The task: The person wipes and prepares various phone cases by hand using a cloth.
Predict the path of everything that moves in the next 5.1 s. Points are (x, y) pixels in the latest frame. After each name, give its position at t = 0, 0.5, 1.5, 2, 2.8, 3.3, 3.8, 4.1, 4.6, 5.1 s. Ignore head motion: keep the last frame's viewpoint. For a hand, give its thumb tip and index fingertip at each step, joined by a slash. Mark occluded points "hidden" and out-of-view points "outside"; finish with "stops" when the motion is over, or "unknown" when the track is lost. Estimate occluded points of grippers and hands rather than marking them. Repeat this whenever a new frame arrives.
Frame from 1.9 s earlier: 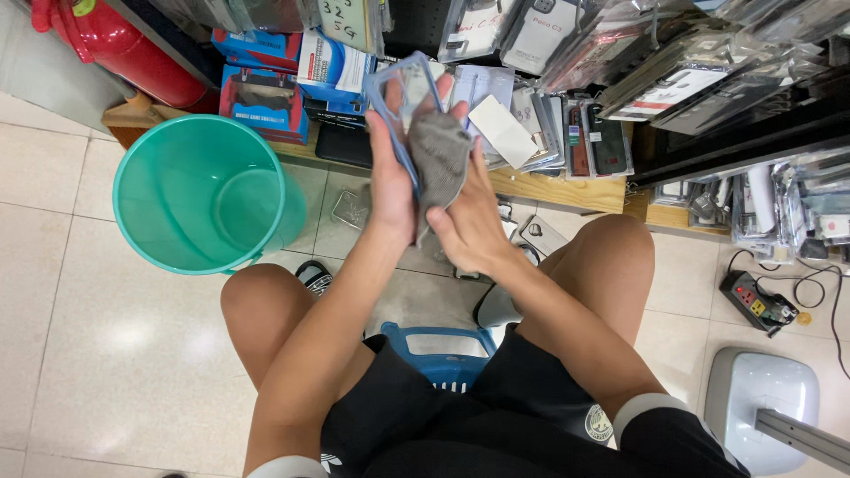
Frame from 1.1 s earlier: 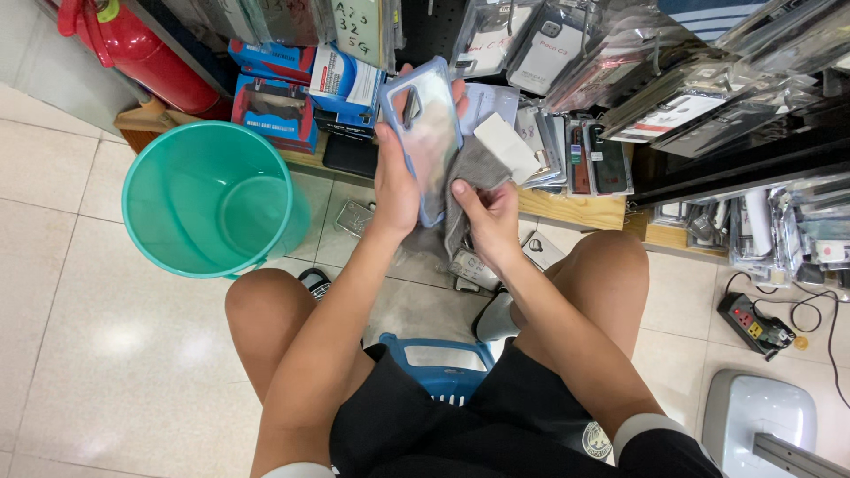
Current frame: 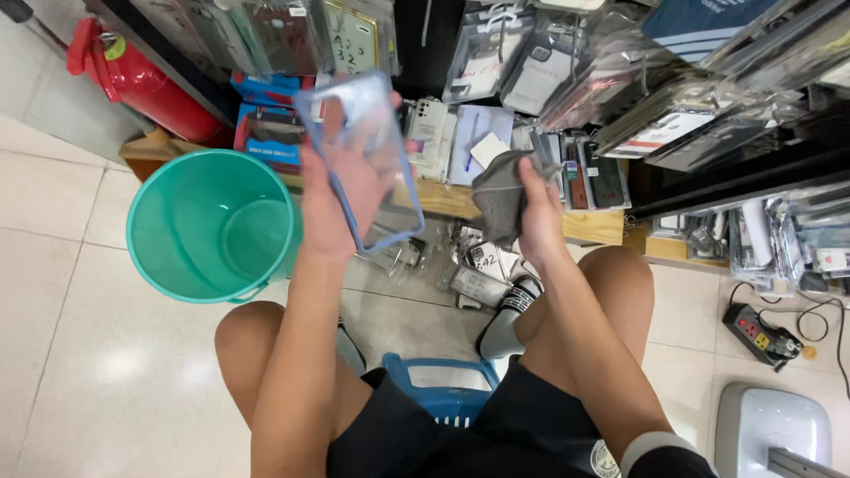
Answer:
clear phone case with blue rim: (361, 162) (415, 228) (262, 178) (364, 168) (353, 143) (459, 213) (491, 197) (475, 180) (429, 149) (433, 152)
gray cloth: (502, 197) (500, 176) (399, 140) hidden hidden (392, 115) stops
white printed insert card: (489, 150) (489, 150) (489, 150) (497, 157) (497, 146) (482, 207) (493, 197) (477, 181) (431, 149) (433, 152)
left hand: (300, 148)/(333, 93) (401, 254)/(408, 146) (188, 158)/(237, 118) (350, 136)/(360, 144) (313, 127)/(330, 108) (439, 163)/(466, 154) (482, 190)/(482, 161) (458, 176)/(459, 149) (430, 151)/(411, 130) (415, 152)/(423, 143)
right hand: (513, 150)/(515, 162) (493, 178)/(521, 157) (405, 137)/(422, 123) (503, 178)/(525, 153) (537, 164)/(508, 166) (480, 192)/(460, 207) (500, 164)/(542, 126) (498, 165)/(489, 167) (468, 183)/(462, 168) (442, 203)/(445, 207)

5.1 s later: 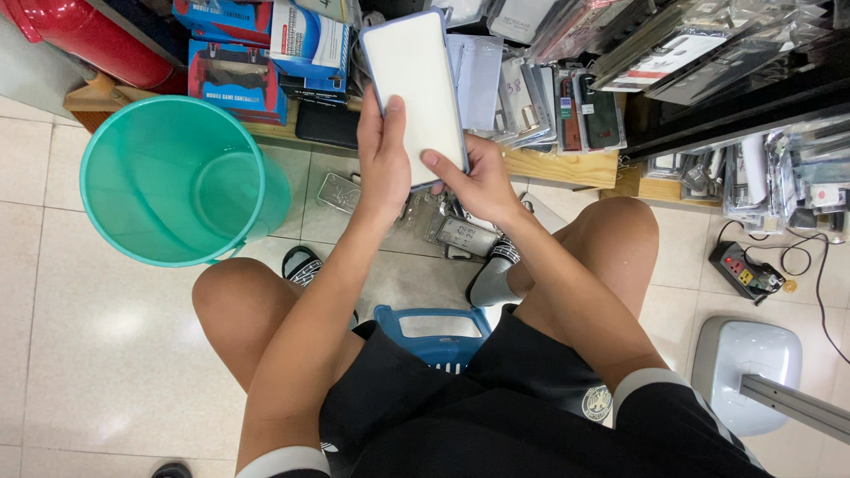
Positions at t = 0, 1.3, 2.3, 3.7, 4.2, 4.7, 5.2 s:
clear phone case with blue rim: (414, 98) (530, 110) (514, 105) (510, 136) (503, 169) (517, 90) (513, 103)
white printed insert card: (413, 98) (528, 110) (508, 113) (511, 138) (503, 166) (520, 93) (515, 105)
clear plastic sleeve: hidden (509, 114) (403, 94) (395, 194) (396, 180) (409, 182) (406, 236)
left hand: (393, 99)/(402, 87) (386, 111)/(363, 85) (339, 89)/(335, 77) (384, 120)/(406, 112) (384, 115)/(390, 72) (409, 127)/(418, 124) (432, 153)/(438, 148)
right hand: (427, 156)/(431, 161) (511, 127)/(515, 140) (523, 172)/(507, 155) (542, 111)/(549, 118) (551, 180)/(556, 175) (562, 78)/(567, 71) (549, 78)/(556, 70)

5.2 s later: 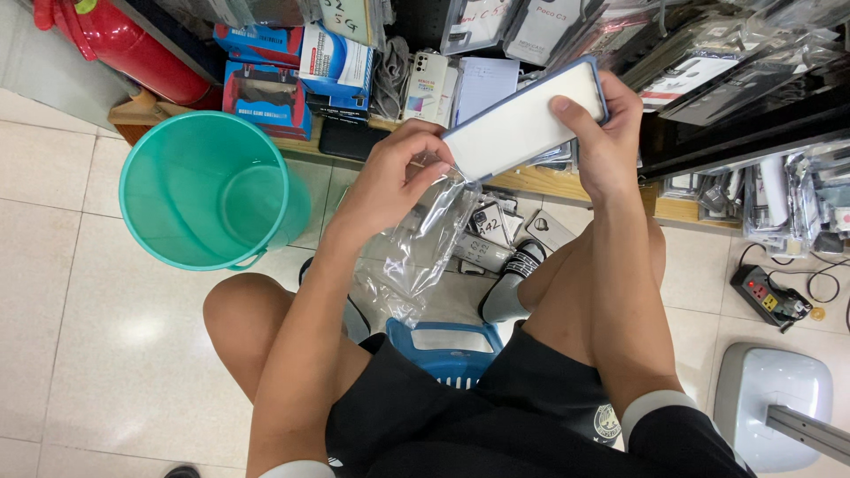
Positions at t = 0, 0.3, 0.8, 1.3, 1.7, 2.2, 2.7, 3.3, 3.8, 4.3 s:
clear phone case with blue rim: (523, 122) (521, 150) (469, 176) (450, 191) (451, 200) (455, 160) (451, 192) (443, 189) (427, 193) (420, 212)
white printed insert card: (523, 122) (521, 150) (469, 176) (450, 191) (451, 200) (454, 164) (451, 192) (443, 189) (427, 193) (420, 212)
clear plastic sleeve: (418, 246) (437, 242) (444, 222) (447, 200) (449, 206) (452, 171) (450, 197) (442, 196) (425, 201) (417, 219)
left hand: (444, 167)/(450, 163) (467, 188)/(463, 169) (461, 163)/(448, 129) (454, 151)/(435, 127) (450, 146)/(442, 127) (432, 130)/(414, 109) (454, 146)/(464, 133) (453, 134)/(461, 143) (436, 128)/(435, 162) (441, 143)/(434, 177)
right hand: (557, 99)/(564, 92) (538, 120)/(539, 109) (495, 130)/(501, 119) (469, 169)/(454, 139) (465, 162)/(448, 155) (480, 143)/(487, 128) (495, 125)/(495, 128) (473, 153)/(470, 143) (463, 157)/(450, 142) (456, 160)/(454, 165)

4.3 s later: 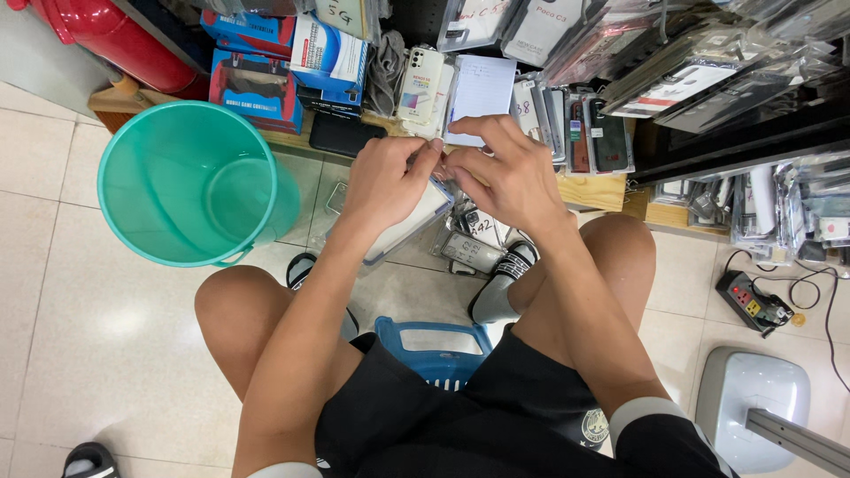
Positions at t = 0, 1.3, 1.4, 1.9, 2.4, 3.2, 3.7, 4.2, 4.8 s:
clear phone case with blue rim: (414, 212) (453, 200) (456, 203) (440, 204) (414, 219) (342, 215) (420, 170) (407, 207) (375, 206)
white printed insert card: (414, 212) (453, 200) (456, 203) (440, 204) (414, 219) (418, 192) (420, 170) (407, 210) (375, 206)
clear plastic sleeve: (412, 219) (450, 204) (454, 208) (442, 210) (414, 223) (342, 224) (425, 164) (410, 200) (378, 201)
left hand: (438, 142)/(430, 177) (450, 162)/(458, 143) (448, 156)/(456, 141) (422, 133)/(426, 138) (437, 146)/(452, 132) (404, 151)/(415, 146) (469, 189)/(444, 123) (437, 148)/(428, 132) (382, 123)/(387, 111)
right hand: (454, 160)/(451, 165) (482, 139)/(484, 139) (476, 143)/(477, 146) (439, 154)/(447, 135) (463, 145)/(471, 122) (433, 165)/(437, 107) (479, 158)/(468, 130) (479, 161)/(473, 168) (468, 169)/(461, 148)

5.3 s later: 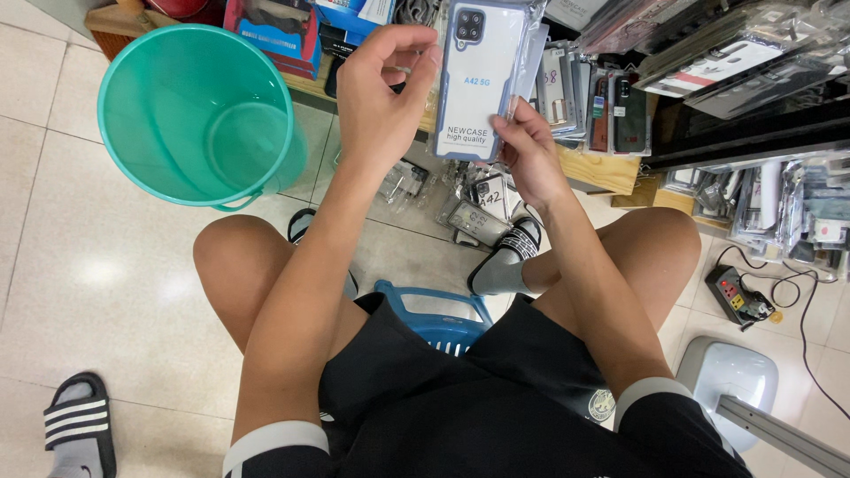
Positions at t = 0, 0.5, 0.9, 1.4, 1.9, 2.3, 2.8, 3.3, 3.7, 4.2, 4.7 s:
clear phone case with blue rim: (479, 80) (474, 84) (473, 85) (458, 143) (480, 210) (493, 204) stops
white printed insert card: (479, 81) (474, 86) (473, 88) (458, 143) (480, 210) (493, 204) stops
clear plastic sleeve: (483, 76) (478, 80) (477, 81) (458, 140) (477, 208) (491, 202) stops
glittery silver phone case: (361, 145) (361, 145) (361, 145) (361, 145) (361, 145) (361, 145) (361, 145) (361, 145) (361, 145) (342, 121) (326, 101)
left hand: (432, 52)/(438, 38) (438, 54)/(441, 44) (442, 56)/(416, 6) (425, 46)/(412, 16) (407, 38)/(402, 24) (378, 34)/(375, 14) (364, 49)/(363, 26) (386, 38)/(387, 18) (386, 39)/(383, 20) stops
right hand: (493, 121)/(485, 99) (489, 125)/(494, 132) (490, 126)/(489, 129) (467, 147)/(470, 132) (473, 187)/(475, 174) (392, 191)/(404, 174) (418, 198)/(424, 178) (420, 215)/(428, 212) (398, 215)/(404, 214) (398, 218)/(403, 220) (358, 156)/(364, 161)

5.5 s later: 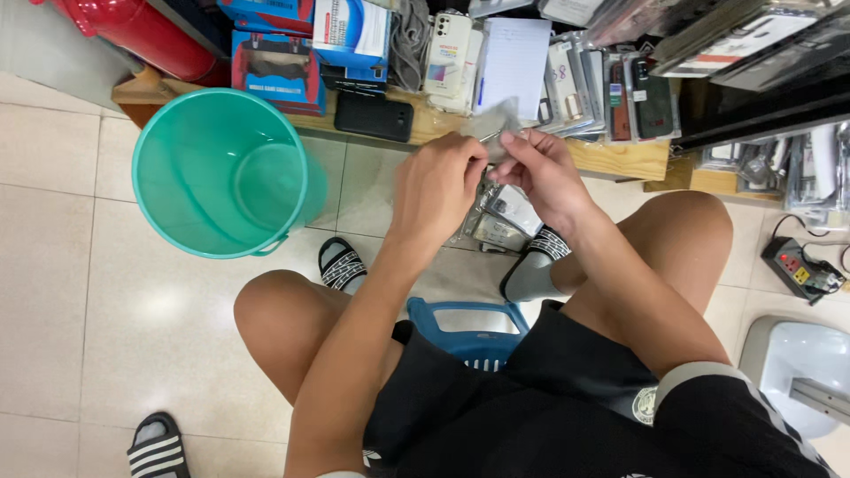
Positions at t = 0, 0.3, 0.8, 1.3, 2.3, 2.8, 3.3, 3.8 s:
glittery silver phone case: (483, 157) (522, 159) (527, 162) (525, 167) (517, 181) stops
clear plastic sleeve: (489, 135) (512, 146) (516, 150) (509, 150) (520, 181) (518, 179) (508, 158) (513, 162)
left hand: (479, 165)/(478, 168) (484, 131)/(487, 126) (491, 139)/(491, 133) (487, 151)/(478, 152) (502, 127)/(495, 134) (494, 132)/(490, 128) (491, 144)/(487, 143) (479, 154)/(464, 151)
right hand: (503, 135)/(505, 151) (495, 141)/(509, 135) (495, 146)/(495, 145) (501, 156)/(490, 156) (514, 140)/(496, 141) (496, 139)/(488, 131) (505, 142)/(495, 140) (516, 141)/(510, 160)

